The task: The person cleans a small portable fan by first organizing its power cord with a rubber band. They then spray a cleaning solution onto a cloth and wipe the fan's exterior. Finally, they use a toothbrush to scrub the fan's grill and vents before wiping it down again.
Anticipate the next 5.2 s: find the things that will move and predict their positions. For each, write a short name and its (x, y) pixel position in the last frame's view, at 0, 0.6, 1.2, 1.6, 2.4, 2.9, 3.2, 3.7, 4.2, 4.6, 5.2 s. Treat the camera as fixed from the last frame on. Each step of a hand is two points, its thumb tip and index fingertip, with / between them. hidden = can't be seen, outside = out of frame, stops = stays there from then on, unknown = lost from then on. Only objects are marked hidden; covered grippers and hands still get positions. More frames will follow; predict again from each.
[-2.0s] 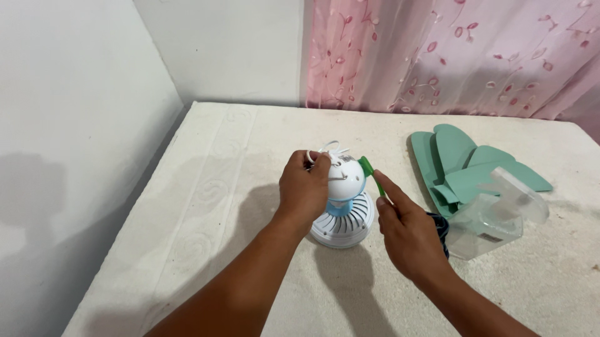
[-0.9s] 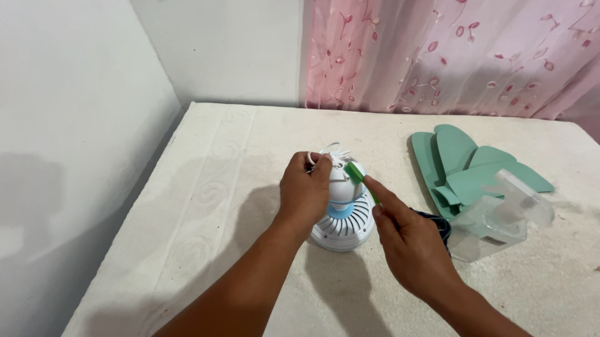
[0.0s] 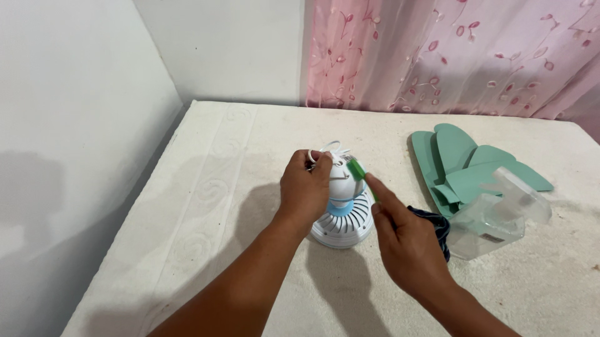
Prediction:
small white and blue fan body: (341, 199) (342, 199) (342, 194) (350, 198) (354, 202) (353, 202) (354, 206) stops
green toothbrush: (376, 195) (388, 193) (378, 181) (382, 185) (388, 177) (387, 177) (389, 179) (395, 189) (386, 186) (393, 223) (394, 197)
left hand: (328, 154)/(326, 162) (324, 153)/(323, 172) (331, 151)/(328, 162) (344, 151)/(332, 162) (350, 148)/(332, 163) (344, 146)/(332, 164) (344, 145)/(334, 162) (343, 146)/(333, 164) (343, 144)/(331, 160) (341, 146)/(332, 164) (355, 164)/(329, 160)
right hand: (372, 205)/(373, 176) (383, 194)/(382, 189) (360, 176)/(355, 179) (378, 188)/(366, 201) (389, 179)/(385, 206) (387, 182)/(386, 210) (384, 177)/(383, 206) (395, 192)/(391, 220) (385, 184)/(375, 210) (393, 221)/(379, 250) (385, 195)/(369, 218)

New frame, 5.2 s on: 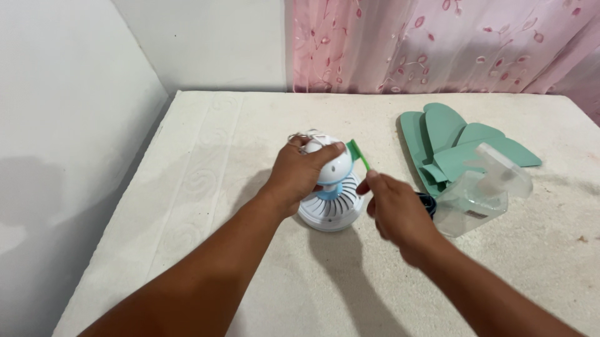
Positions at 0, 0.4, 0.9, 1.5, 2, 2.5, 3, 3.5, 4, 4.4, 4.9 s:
small white and blue fan body: (329, 184) (329, 179) (325, 175) (331, 175) stops
green toothbrush: (369, 171) (366, 176) (383, 198) (383, 204) (365, 198) stops
dark blue striped cloth: (425, 206) (425, 206) (425, 206) (425, 206) (408, 211) (401, 204) (378, 203) (380, 186) (371, 182) (379, 182) (397, 183)
left hand: (341, 145)/(317, 143) (337, 135)/(311, 142) (339, 144)/(304, 150) (355, 160)/(327, 177) (388, 212)/(370, 208) (370, 178)/(387, 195) (356, 150)/(369, 171) (329, 125)/(345, 146) (321, 138)/(333, 151) (341, 171)/(349, 180) (386, 177)/(388, 184)
right hand: (373, 175)/(358, 199) (366, 177)/(350, 199) (381, 205)/(377, 207) (385, 221)/(386, 195) (393, 230)/(397, 204) (396, 180)/(387, 180) (367, 189)/(356, 186) (378, 176)/(370, 190) (378, 193)/(371, 190) (414, 149)/(392, 147) (405, 149)/(384, 150)

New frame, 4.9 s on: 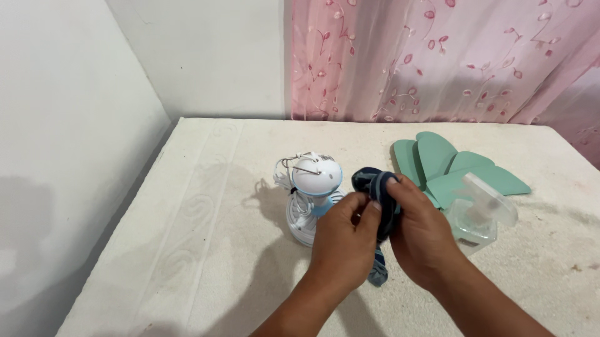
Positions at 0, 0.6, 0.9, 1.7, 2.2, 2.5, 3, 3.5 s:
dark blue striped cloth: (382, 211) (373, 217) (363, 216) (361, 220) (346, 204) (333, 201) (360, 230) (343, 205)
left hand: (377, 205)/(379, 211) (303, 178)/(309, 151) (323, 173)/(322, 157) (327, 175)/(318, 163) (321, 170)/(318, 163) (321, 171)/(318, 165) (327, 175)/(320, 166) (325, 177)/(320, 166)
right hand: (394, 178)/(376, 179) (373, 173)/(363, 166) (355, 184)/(350, 169) (349, 171)/(349, 163) (337, 186)/(335, 162) (334, 226)/(341, 191) (331, 157)/(325, 159) (339, 204)/(356, 180)

